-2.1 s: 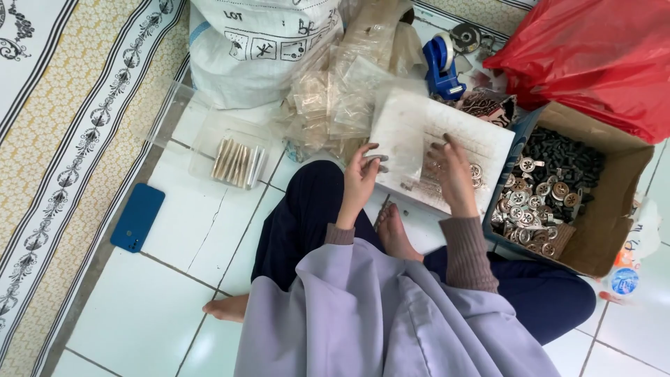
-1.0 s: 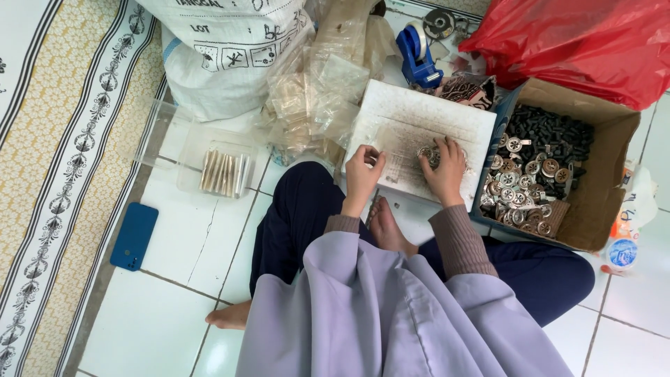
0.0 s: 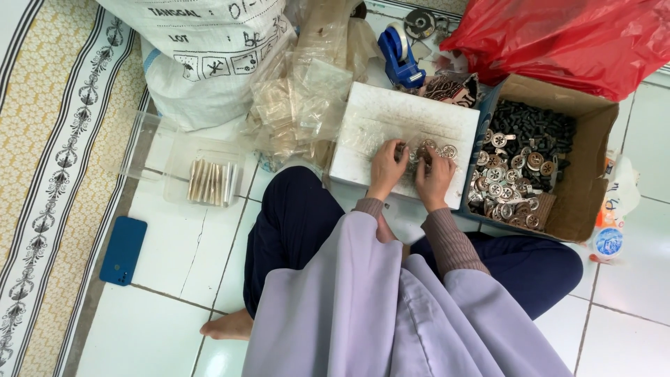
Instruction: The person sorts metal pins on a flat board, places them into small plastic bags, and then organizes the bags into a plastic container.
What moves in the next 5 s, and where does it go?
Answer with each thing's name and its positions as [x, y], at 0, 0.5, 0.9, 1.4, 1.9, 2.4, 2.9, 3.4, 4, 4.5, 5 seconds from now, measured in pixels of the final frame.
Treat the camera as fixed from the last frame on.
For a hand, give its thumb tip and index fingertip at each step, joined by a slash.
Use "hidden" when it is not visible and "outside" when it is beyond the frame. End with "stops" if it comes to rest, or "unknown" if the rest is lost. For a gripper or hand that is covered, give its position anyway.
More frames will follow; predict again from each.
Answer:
clear plastic bag: [372, 141] [368, 140] [371, 141] [385, 131] [370, 117] [382, 120] [384, 139] [384, 139] [399, 131] [378, 109] [386, 146]
round metal pin: [423, 154] [415, 154] [411, 155] hidden hidden hidden [356, 133] [358, 132] [374, 141] [365, 146] [357, 151]
round metal pin: hidden hidden hidden hidden hidden hidden [432, 164] [426, 161] hidden hidden [371, 158]
round metal pin: hidden hidden hidden hidden hidden hidden hidden [438, 162] [453, 145] [458, 150] [444, 154]
left hand: [407, 147]/[403, 143] [404, 149]/[400, 145] [406, 150]/[401, 146] [409, 148]/[406, 144] [368, 116]/[366, 110] [406, 131]/[407, 127] [415, 153]/[415, 151] [415, 154]/[419, 147] [423, 136]/[425, 126] [369, 107]/[370, 94] [428, 150]/[431, 143]
right hand: [421, 157]/[426, 146] [411, 153]/[420, 144] [409, 163]/[410, 147] [411, 160]/[422, 151] [417, 172]/[427, 155] [415, 175]/[424, 164] [434, 169]/[438, 167] [432, 159]/[434, 151] [452, 143]/[457, 130] [457, 149]/[467, 137] [436, 159]/[447, 139]

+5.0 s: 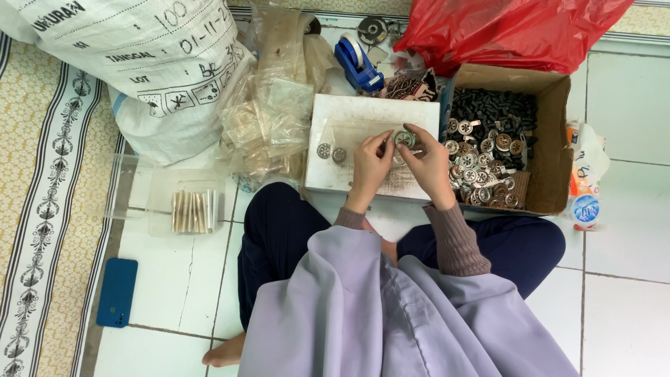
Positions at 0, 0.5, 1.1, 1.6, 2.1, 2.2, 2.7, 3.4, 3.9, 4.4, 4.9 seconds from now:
clear plastic bag: [351, 141] [343, 119] [340, 127] [347, 145] [341, 137] [335, 131] [364, 124] [377, 143] [377, 139] [378, 138] [364, 123]
round metal pin: hidden hidden hidden [409, 140] [374, 145] [365, 139] hidden hidden hidden hidden hidden
round metal pin: hidden hidden hidden hidden hidden hidden hidden [432, 144] [407, 146] [418, 134] [375, 139]
left hand: [391, 139]/[393, 132] [340, 120]/[341, 112] [361, 121]/[361, 113] [381, 146]/[379, 143] [369, 136]/[371, 133] [358, 130]/[360, 127] [360, 118]/[360, 114] [394, 141]/[393, 138] [395, 139]/[394, 134] [404, 137]/[399, 129] [355, 113]/[356, 110]
right hand: [398, 145]/[405, 125] [409, 138]/[402, 125] [391, 158]/[392, 146] [402, 149]/[409, 129] [395, 143]/[399, 128] [409, 137]/[410, 126] [395, 162]/[396, 147] [423, 143]/[433, 134] [408, 141]/[413, 132] [423, 128]/[431, 118] [423, 125]/[431, 118]

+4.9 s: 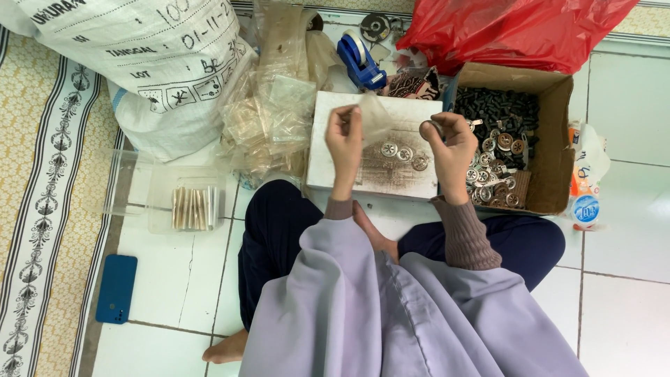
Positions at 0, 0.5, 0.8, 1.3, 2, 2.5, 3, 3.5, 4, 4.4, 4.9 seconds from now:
clear plastic bag: [364, 120] [361, 126] [369, 131] [372, 133] [393, 141] [400, 144] [405, 143] [386, 143] [343, 125] [342, 123] [353, 141]
round metal pin: [375, 138] [330, 142] [343, 145] [347, 146] hidden hidden hidden hidden hidden hidden [317, 152]
round metal pin: [430, 130] [422, 134] [411, 132] [408, 138] [410, 138] [418, 137] [420, 136] hidden hidden hidden [319, 136]
round metal pin: [389, 150] [389, 150] [389, 150] [389, 150] [389, 150] [389, 150] [389, 150] [389, 150] [389, 150] [386, 150] [432, 128]
left hand: [355, 111]/[356, 108] [385, 119]/[384, 116] [408, 128]/[407, 126] [400, 139]/[404, 122] [406, 132]/[413, 121] [408, 144]/[408, 116] [410, 138]/[412, 127] [395, 132]/[393, 130] [333, 112]/[335, 107] [335, 109]/[337, 105] [394, 136]/[394, 134]
right hand: [424, 123]/[432, 116] [416, 129]/[425, 123] [410, 132]/[411, 125] [406, 140]/[412, 123] [409, 141]/[409, 134] [419, 133]/[417, 131] [426, 132]/[421, 130] [401, 150]/[394, 140] [425, 129]/[419, 120] [386, 159]/[386, 144] [432, 129]/[445, 121]

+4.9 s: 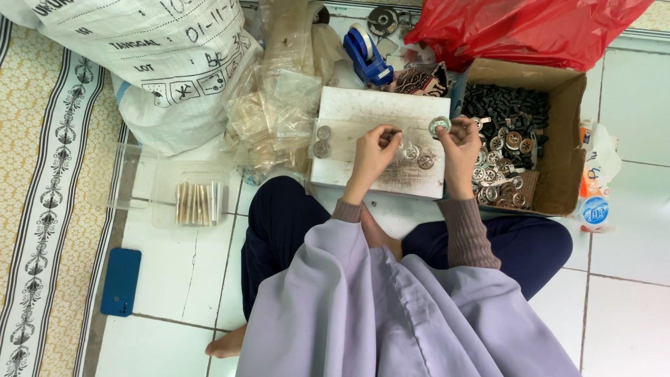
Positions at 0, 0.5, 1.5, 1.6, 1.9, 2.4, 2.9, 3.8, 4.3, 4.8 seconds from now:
clear plastic bag: [358, 138] [379, 126] [372, 131] [372, 132] [372, 120] [371, 126] [381, 141] [332, 112] [381, 127] [386, 133]
round metal pin: [321, 150] [326, 150] [336, 151] [337, 151] hidden hidden hidden hidden hidden hidden
round metal pin: [323, 133] [328, 133] [339, 132] [341, 134] hidden hidden hidden hidden hidden hidden
round metal pin: [440, 127] [423, 128] [421, 126] [417, 121] hidden hidden hidden hidden hidden hidden
round metal pin: [410, 152] [410, 152] [410, 152] [410, 152] [410, 152] [404, 153] [437, 133] hidden hidden hidden
round metal pin: [426, 160] [426, 160] [426, 160] [426, 160] [426, 160] [426, 160] [426, 160] [420, 154] [437, 149] [407, 125]
left hand: [400, 134]/[400, 132] [371, 118]/[371, 116] [393, 120]/[394, 119] [393, 120]/[394, 119] [359, 112]/[361, 110] [355, 118]/[357, 116] [386, 128]/[388, 126] [317, 107]/[320, 105] [378, 120]/[380, 118] [389, 121]/[392, 120]
right hand: [439, 127]/[453, 119] [417, 130]/[418, 122] [434, 123]/[431, 114] [416, 125]/[415, 116] [408, 138]/[408, 127] [401, 159]/[403, 148] [448, 130]/[444, 118] [415, 162]/[413, 148] [442, 145]/[435, 136] [417, 124]/[411, 103]

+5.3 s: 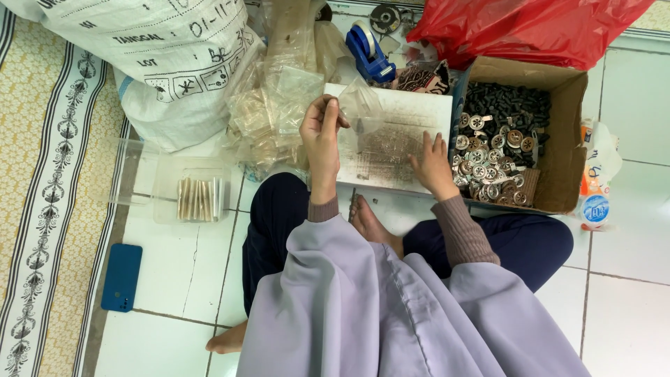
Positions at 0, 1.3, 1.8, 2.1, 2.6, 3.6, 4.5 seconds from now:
clear plastic bag: [354, 113] [431, 103] [402, 140] [406, 127] [405, 140] [399, 145] [399, 146]
left hand: [333, 104]/[336, 101] [368, 122]/[352, 98] [392, 142]/[396, 142] [393, 149]/[396, 143] [391, 130]/[398, 124] [385, 131]/[385, 119] [387, 130]/[391, 127]
right hand: [408, 158]/[425, 134] [434, 127]/[416, 123] [416, 140]/[413, 119] [416, 147]/[410, 126] [427, 133]/[417, 128] [418, 136]/[422, 121] [433, 135]/[420, 128]

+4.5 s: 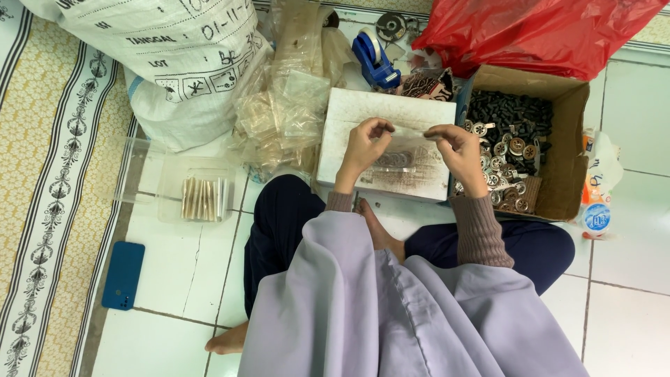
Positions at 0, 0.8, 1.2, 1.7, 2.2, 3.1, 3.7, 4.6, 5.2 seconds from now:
left hand: [391, 134]/[395, 130] [380, 128]/[391, 130] [384, 127]/[384, 111] [388, 137]/[389, 134] [386, 135]/[391, 132] [401, 143]/[397, 124] [412, 168]/[423, 157] [392, 133]/[409, 144] [393, 127]/[406, 145]
right hand: [436, 139]/[424, 132] [424, 133]/[416, 133] [416, 130]/[419, 123] [422, 138]/[414, 135] [420, 133]/[417, 132] [404, 144]/[400, 139] [427, 126]/[427, 123] [425, 136]/[427, 111] [418, 145]/[408, 138]

